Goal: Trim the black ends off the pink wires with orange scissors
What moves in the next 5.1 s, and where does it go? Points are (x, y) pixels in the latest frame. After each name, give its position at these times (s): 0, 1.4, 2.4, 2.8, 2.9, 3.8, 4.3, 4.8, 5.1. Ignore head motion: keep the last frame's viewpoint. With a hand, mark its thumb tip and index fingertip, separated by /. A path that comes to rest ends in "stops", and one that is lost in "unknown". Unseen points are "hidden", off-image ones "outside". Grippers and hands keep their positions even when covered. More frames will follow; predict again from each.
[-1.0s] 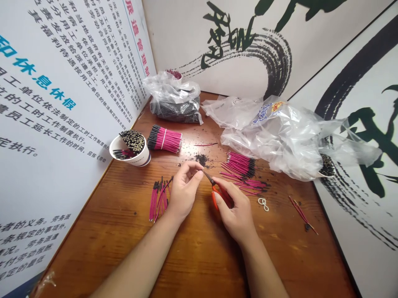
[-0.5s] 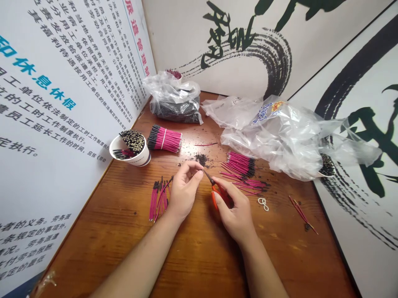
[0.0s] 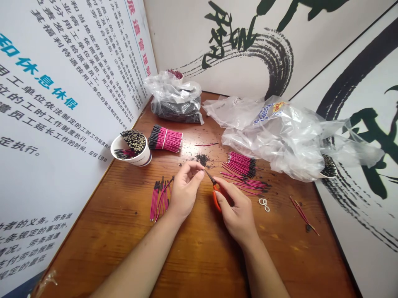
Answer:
right hand: (217, 193)/(212, 180) (214, 195)/(211, 181) (217, 193)/(214, 177) (216, 195)/(220, 179) (217, 195)/(222, 180) (218, 194)/(217, 178) (215, 196)/(214, 180) stops

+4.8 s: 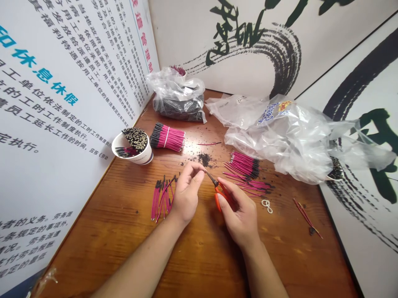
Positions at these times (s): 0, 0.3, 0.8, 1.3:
right hand: (218, 196)/(216, 181) (218, 197)/(216, 181) (221, 194)/(225, 178) (220, 193)/(224, 187)

